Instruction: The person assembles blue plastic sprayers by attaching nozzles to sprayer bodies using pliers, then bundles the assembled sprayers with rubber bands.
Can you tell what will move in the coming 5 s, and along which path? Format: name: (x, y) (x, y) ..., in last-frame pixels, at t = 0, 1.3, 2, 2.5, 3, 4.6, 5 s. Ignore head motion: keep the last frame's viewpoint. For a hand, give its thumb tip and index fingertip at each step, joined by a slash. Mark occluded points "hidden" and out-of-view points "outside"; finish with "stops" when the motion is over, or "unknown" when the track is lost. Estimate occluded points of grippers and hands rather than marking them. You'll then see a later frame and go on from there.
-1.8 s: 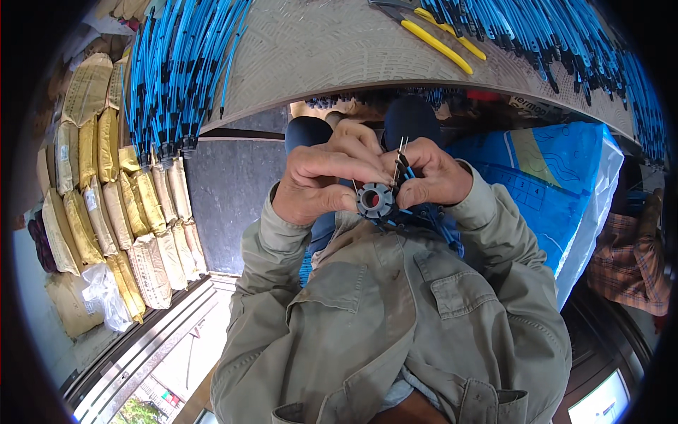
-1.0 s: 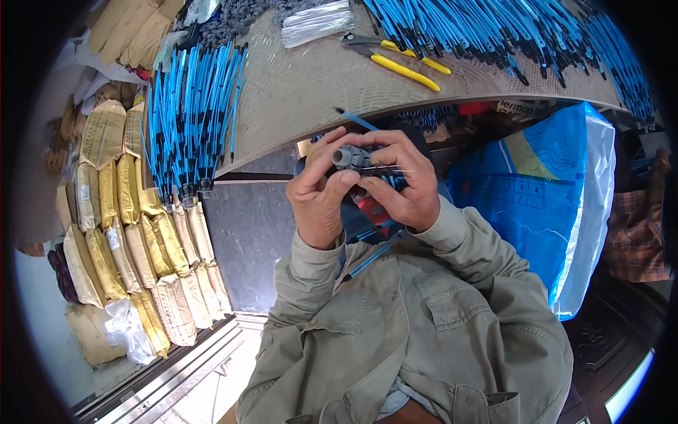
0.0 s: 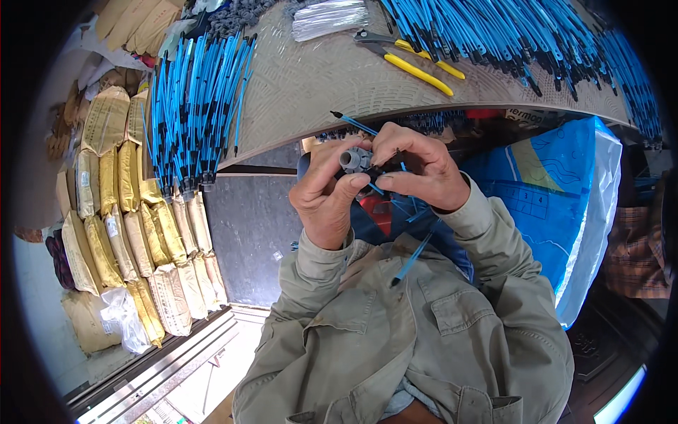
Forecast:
bundle of blue ribs with grey hub: (383, 182) (377, 179) (375, 188) (377, 193) (398, 200) (280, 223) (287, 218)
yellow-handled pliers: (408, 58) (408, 58) (408, 58) (408, 58) (408, 58) (382, 40) (349, 141)
left hand: (365, 177)/(356, 145) (355, 173)/(351, 147) (341, 191)/(346, 156) (345, 192)/(349, 160) (390, 190)/(379, 177) (294, 207)/(276, 197) (299, 207)/(280, 199)
right hand: (385, 191)/(378, 158) (396, 175)/(377, 160) (389, 190)/(371, 171) (389, 183)/(367, 171) (414, 203)/(410, 185) (386, 71)/(388, 55) (352, 133)/(333, 129)

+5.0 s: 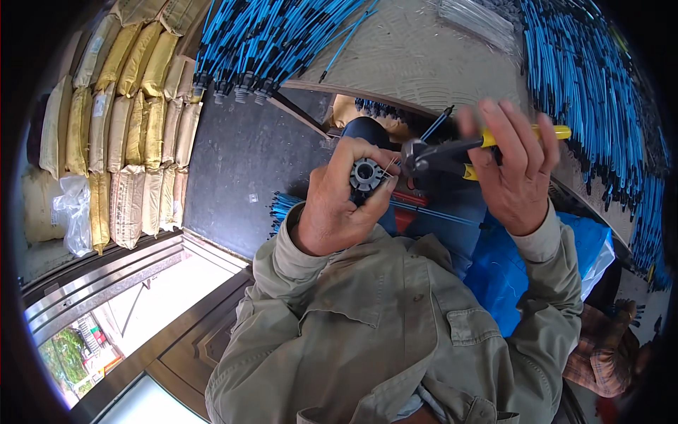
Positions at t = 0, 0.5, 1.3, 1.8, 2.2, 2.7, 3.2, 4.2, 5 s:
bundle of blue ribs with grey hub: (371, 185) (369, 185) (373, 223) (364, 212) (359, 213) (368, 219) (361, 205) (371, 197) (360, 195)
yellow-handled pliers: (477, 151) (461, 166) (453, 235) (441, 227) (433, 237) (438, 250) (434, 221) (449, 197) (439, 183)
left hand: (386, 180)/(380, 163) (385, 181)/(376, 165) (399, 245)/(407, 195) (394, 264)/(401, 194) (383, 272)/(399, 198) (379, 275)/(405, 213) (390, 264)/(396, 188) (408, 227)/(404, 169) (402, 228)/(393, 163)
right hand: (478, 144)/(476, 133) (451, 141)/(451, 143) (482, 269)/(487, 235) (457, 276)/(450, 221) (473, 293)/(440, 234) (477, 271)/(431, 245) (486, 268)/(443, 225) (490, 198)/(475, 168) (473, 191)/(467, 163)

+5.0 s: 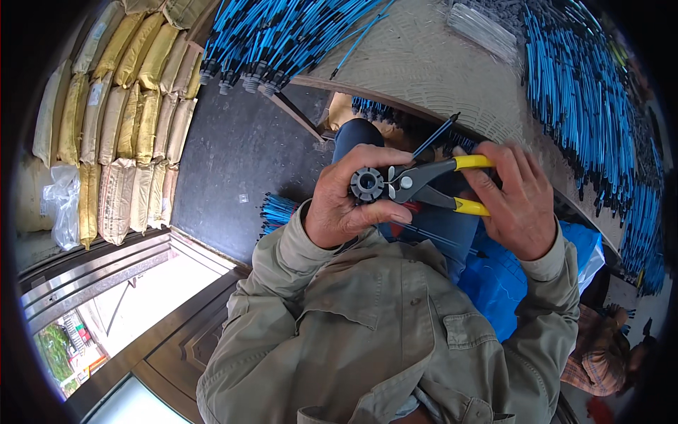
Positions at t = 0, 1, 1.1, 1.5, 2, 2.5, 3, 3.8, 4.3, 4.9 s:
bundle of blue ribs with grey hub: (371, 190) (357, 185) (354, 196) (332, 219) (355, 219) (348, 212) (339, 202) (349, 215) (352, 211) (352, 202)
yellow-handled pliers: (445, 182) (440, 151) (412, 159) (425, 203) (441, 213) (447, 199) (428, 191) (435, 235) (436, 229) (433, 198)
left hand: (411, 224)/(405, 160) (401, 213)/(382, 137) (400, 218)/(370, 141) (373, 221)/(361, 200) (391, 222)/(379, 201) (382, 216)/(374, 200) (382, 211)/(372, 187) (370, 265)/(385, 205) (373, 256)/(390, 199) (392, 238)/(389, 181)
right hand: (477, 191)/(473, 164) (424, 182)/(425, 172) (389, 189)/(388, 178) (433, 196)/(426, 178) (469, 211)/(456, 196) (453, 175)/(449, 168) (434, 186)/(445, 173) (468, 265)/(428, 233) (473, 260)/(426, 213) (465, 211)/(457, 184)

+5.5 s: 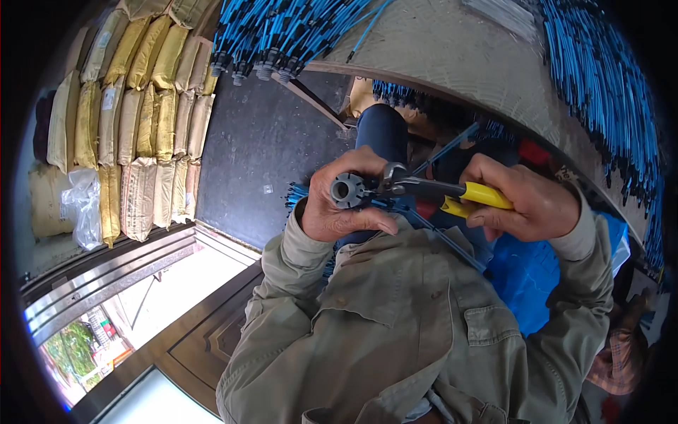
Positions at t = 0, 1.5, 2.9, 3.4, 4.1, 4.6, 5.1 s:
bundle of blue ribs with grey hub: (362, 194) (359, 181) (395, 189) (414, 233) (410, 245) (418, 230) (419, 198)
yellow-handled pliers: (447, 195) (506, 112) (517, 78) stops
left hand: (396, 236)/(392, 177) (326, 194)/(348, 125) (378, 190)/(386, 157) (406, 223)/(406, 223) (407, 225)/(401, 233) (410, 250)/(404, 234) (408, 215)/(413, 191)
right hand: (473, 229)/(470, 196) (520, 140)/(522, 118) (412, 186)/(403, 176) (418, 247)/(428, 217) (415, 269)/(425, 240) (434, 242)/(444, 211) (437, 218)/(441, 182)

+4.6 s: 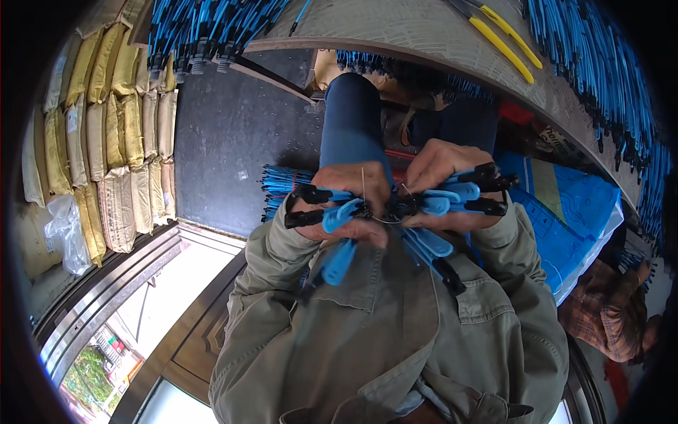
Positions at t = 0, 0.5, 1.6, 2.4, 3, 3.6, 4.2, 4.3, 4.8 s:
bundle of blue ribs with grey hub: (390, 214) (390, 176) (376, 177) (395, 197) (401, 221) (398, 207) (384, 211) stops
grey notched plastic tube: hidden hidden (439, 39) (407, 187) (407, 217) (403, 192) (389, 197) (387, 196) (389, 201)
left hand: (382, 237)/(376, 219) (379, 195)/(383, 167) (368, 188)/(382, 163) (393, 205)/(396, 175) (389, 227)/(400, 201) (393, 203)/(389, 174) (379, 213)/(369, 189) (379, 211)/(370, 188) (380, 223)/(381, 182)
right hand: (409, 226)/(417, 191) (411, 199)/(413, 157) (454, 39)/(436, 12) (452, 187)/(408, 123) (415, 234)/(415, 168) (412, 196)/(416, 178) (397, 202)/(401, 179) (395, 207)/(399, 180) (393, 219)/(402, 173)

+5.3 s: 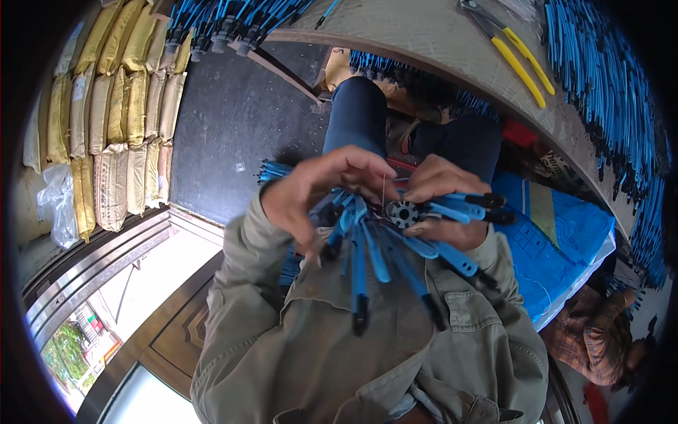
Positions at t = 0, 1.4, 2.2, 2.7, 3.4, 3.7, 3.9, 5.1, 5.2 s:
bundle of blue ribs with grey hub: (390, 225) (378, 228) (372, 153) (422, 163) (373, 217) (378, 227) (382, 226) (400, 220) (399, 215)
grey notched plastic tube: (403, 213) (394, 222) (382, 152) (435, 170) (372, 207) (378, 222) (382, 221) (394, 212) (391, 207)
left hand: (364, 206)/(390, 171) (365, 218)/(366, 207) (370, 185)/(359, 142) (412, 183)/(423, 154) (373, 238)/(389, 199) (394, 251)/(401, 210) (399, 251)/(402, 210) (410, 214)/(413, 197) (412, 214)/(413, 195)
right hand: (408, 232)/(413, 194) (401, 244)/(400, 209) (381, 176)/(396, 142) (419, 180)/(446, 161) (395, 234)/(393, 216) (390, 232)/(397, 223) (391, 228)/(403, 218) (443, 213)/(417, 193) (445, 211)/(420, 195)

